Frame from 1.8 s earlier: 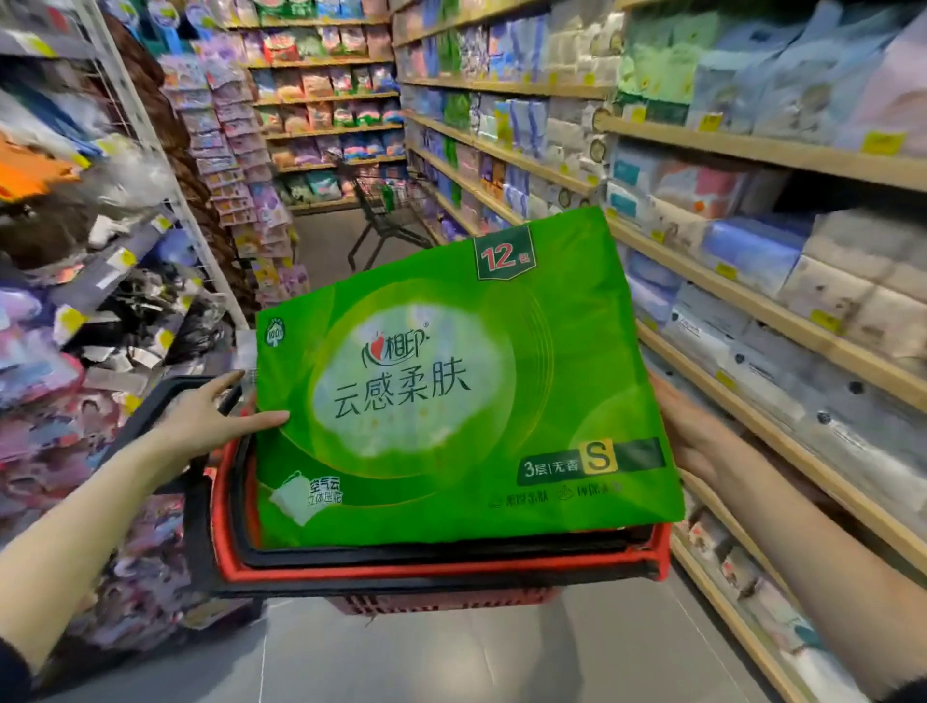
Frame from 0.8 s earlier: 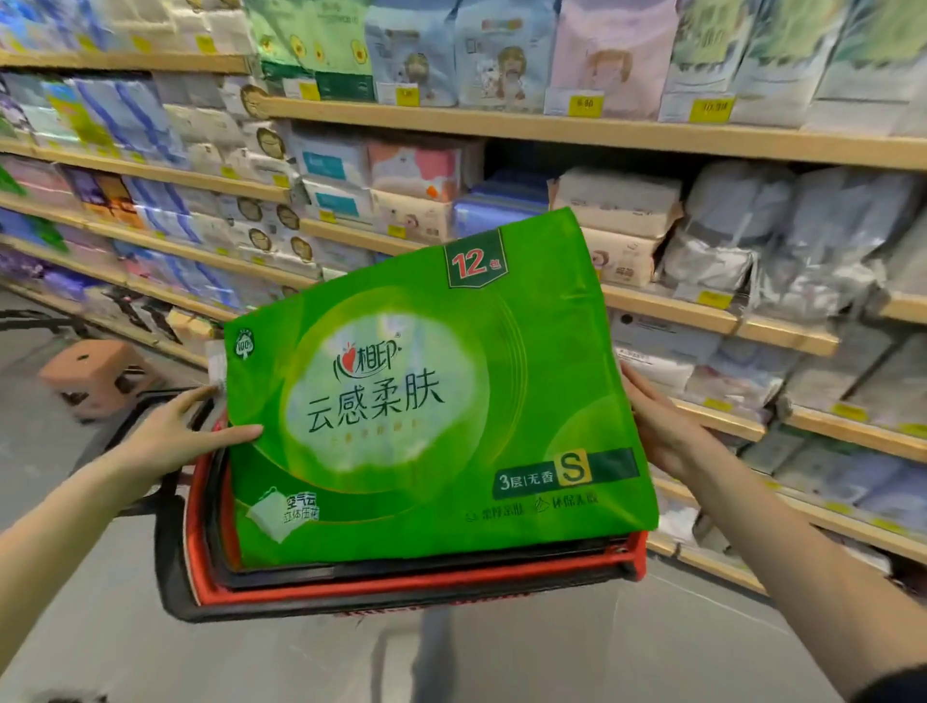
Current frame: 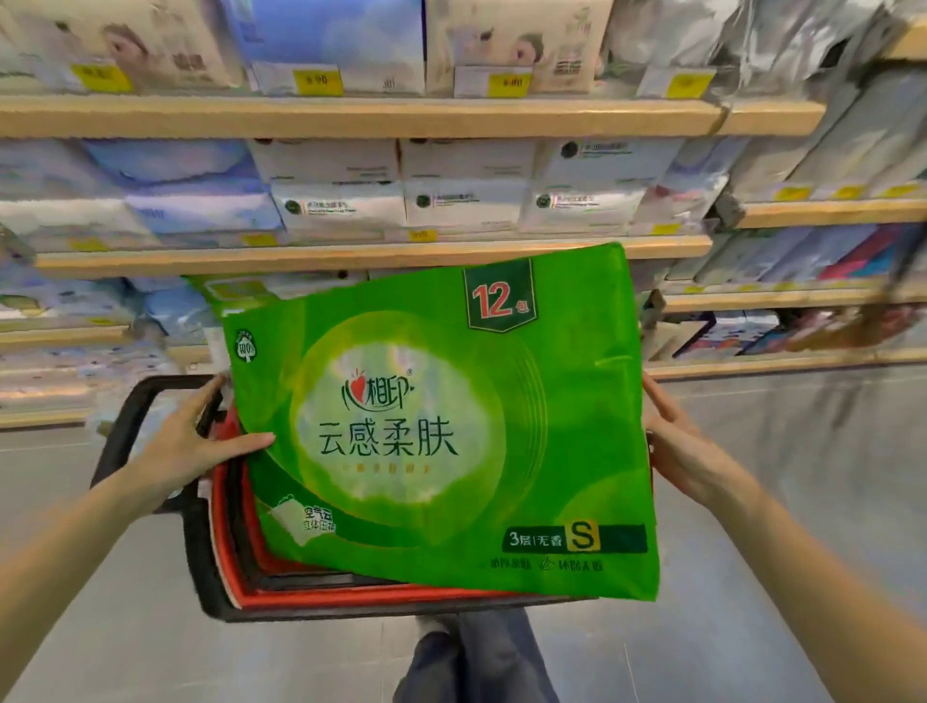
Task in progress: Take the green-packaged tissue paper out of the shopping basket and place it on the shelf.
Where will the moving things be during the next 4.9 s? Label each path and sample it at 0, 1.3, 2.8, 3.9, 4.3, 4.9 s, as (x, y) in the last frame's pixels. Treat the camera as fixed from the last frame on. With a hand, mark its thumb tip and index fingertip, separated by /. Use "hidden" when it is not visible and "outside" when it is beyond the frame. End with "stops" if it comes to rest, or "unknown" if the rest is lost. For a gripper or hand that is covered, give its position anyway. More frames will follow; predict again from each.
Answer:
green tissue paper pack: (446, 423) (433, 399) (429, 401) (420, 344) (417, 184) hidden
red shopping basket: (413, 486) (421, 420) (409, 420) (409, 420) (409, 420) hidden
left hand: (276, 436)/(234, 378) (344, 407)/(321, 377) (371, 402)/(329, 373) (342, 389)/(309, 316) (277, 254)/(203, 105) unknown
right hand: (623, 423)/(619, 369) (507, 400)/(519, 377) (472, 423)/(495, 374) (492, 366)/(527, 285) (565, 272)/(655, 52) unknown

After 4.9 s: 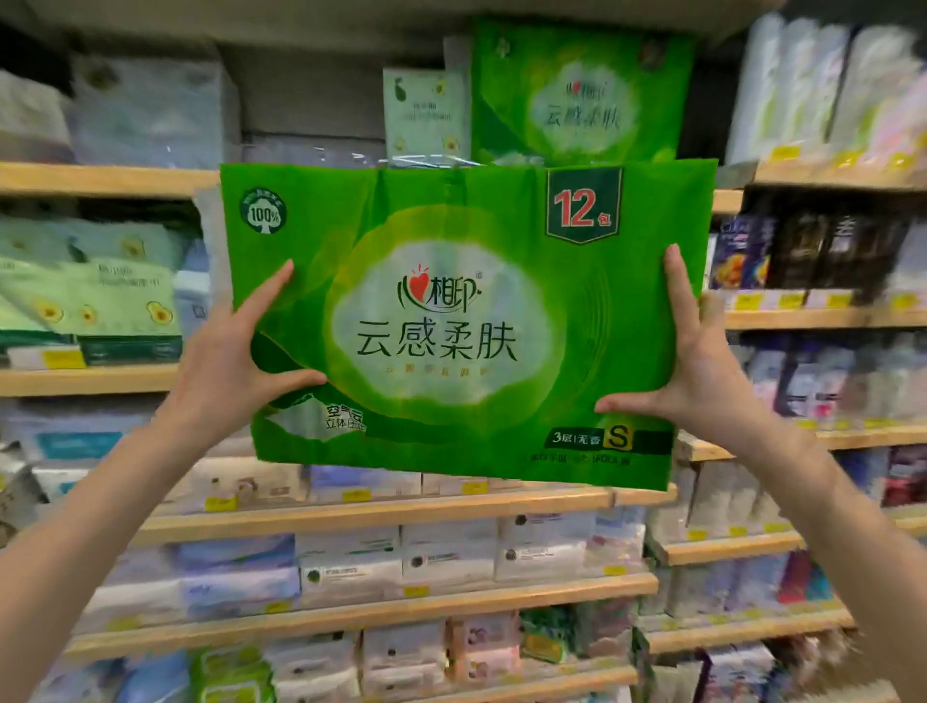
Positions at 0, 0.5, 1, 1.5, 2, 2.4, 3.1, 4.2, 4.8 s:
green tissue paper pack: (463, 322) (578, 136) (682, 45) (673, 20) (661, 40) (658, 58) (631, 84) (629, 86) (611, 103)
left hand: (331, 379)/(294, 257) (431, 206)/(386, 54) (543, 110)/outside (541, 79)/outside (554, 87)/outside (559, 94)/(558, 7) (551, 127)/(548, 33) (539, 136)/(537, 37) (544, 128)/(557, 38)
right hand: (597, 406)/(675, 243) (711, 233)/(880, 39) (765, 130)/outside (748, 102)/outside (717, 105)/outside (716, 118)/(805, 32) (690, 142)/(770, 39) (685, 136)/(742, 29) (670, 141)/(689, 54)

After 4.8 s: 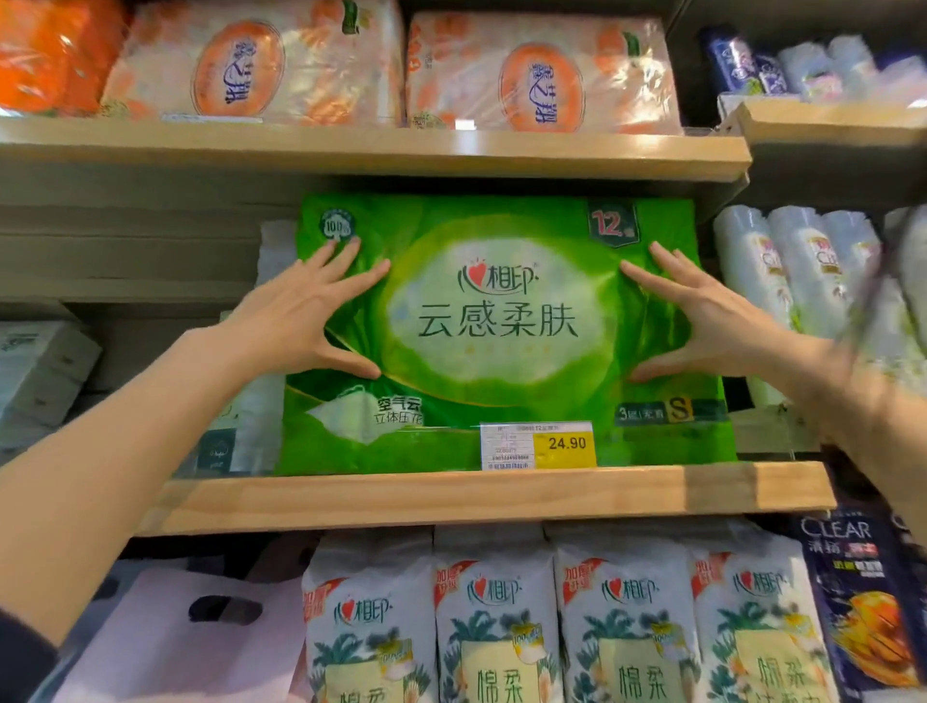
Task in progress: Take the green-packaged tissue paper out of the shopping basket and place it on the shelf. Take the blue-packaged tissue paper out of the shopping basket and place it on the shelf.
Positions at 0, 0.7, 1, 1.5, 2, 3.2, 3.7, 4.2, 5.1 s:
left hand: (384, 375)/(393, 252) (378, 375)/(384, 261) (368, 341)/(352, 246) (147, 370)/(172, 277) outside unknown
right hand: (630, 382)/(619, 257) (639, 379)/(616, 264) (657, 361)/(632, 259) (655, 399)/(667, 281) outside/(572, 520) unknown

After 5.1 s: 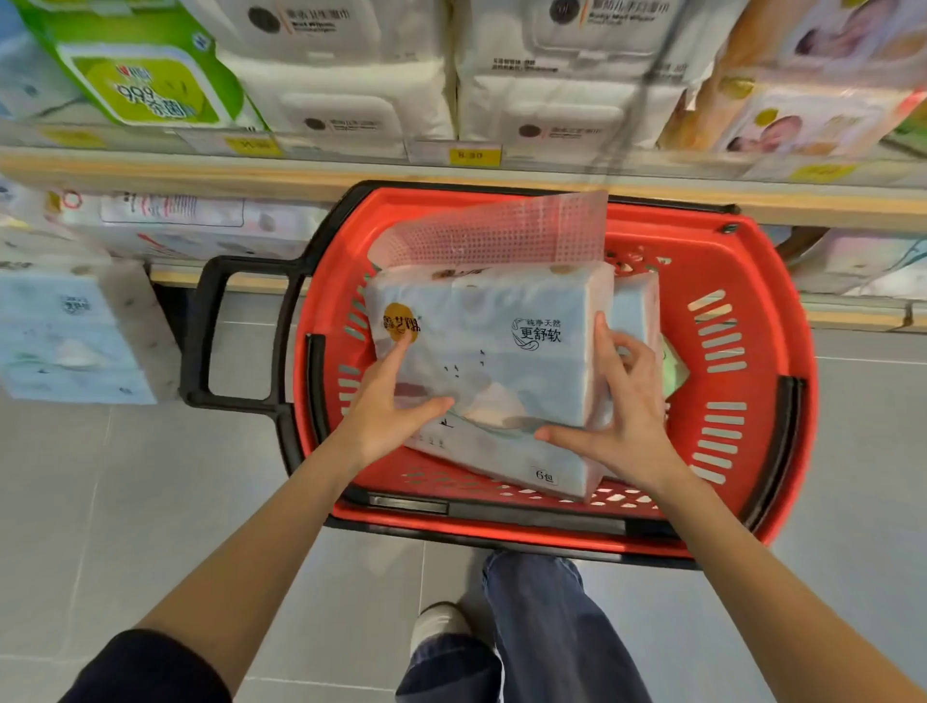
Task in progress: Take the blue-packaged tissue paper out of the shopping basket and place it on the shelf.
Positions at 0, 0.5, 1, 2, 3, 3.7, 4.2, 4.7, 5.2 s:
left hand: (453, 394)/(412, 324) (425, 367)/(366, 340) (445, 395)/(362, 309) unknown
right hand: (541, 427)/(597, 311) (526, 415)/(577, 321) (532, 439)/(592, 333) unknown

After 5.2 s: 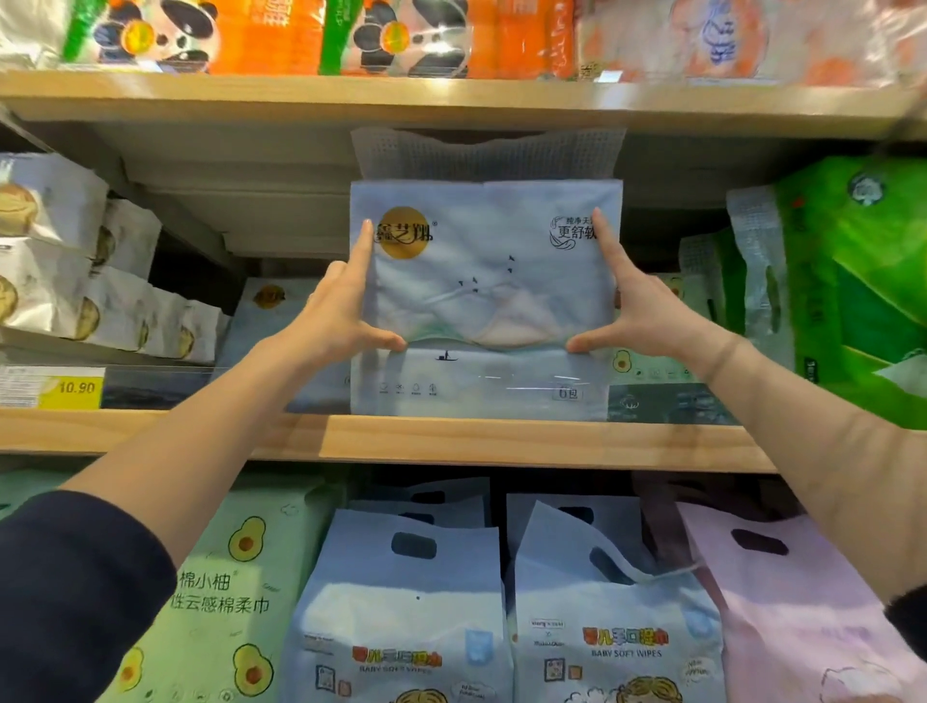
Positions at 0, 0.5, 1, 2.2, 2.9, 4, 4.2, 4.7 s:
blue tissue paper pack: (484, 302) (478, 319) (477, 321) (524, 317) hidden hidden hidden hidden
left hand: (413, 341)/(367, 216) (414, 350)/(381, 243) (414, 350)/(380, 248) (445, 499)/(392, 375) unknown
right hand: (565, 344)/(593, 208) (548, 355)/(568, 238) (543, 356)/(565, 242) (763, 481)/(718, 350) unknown

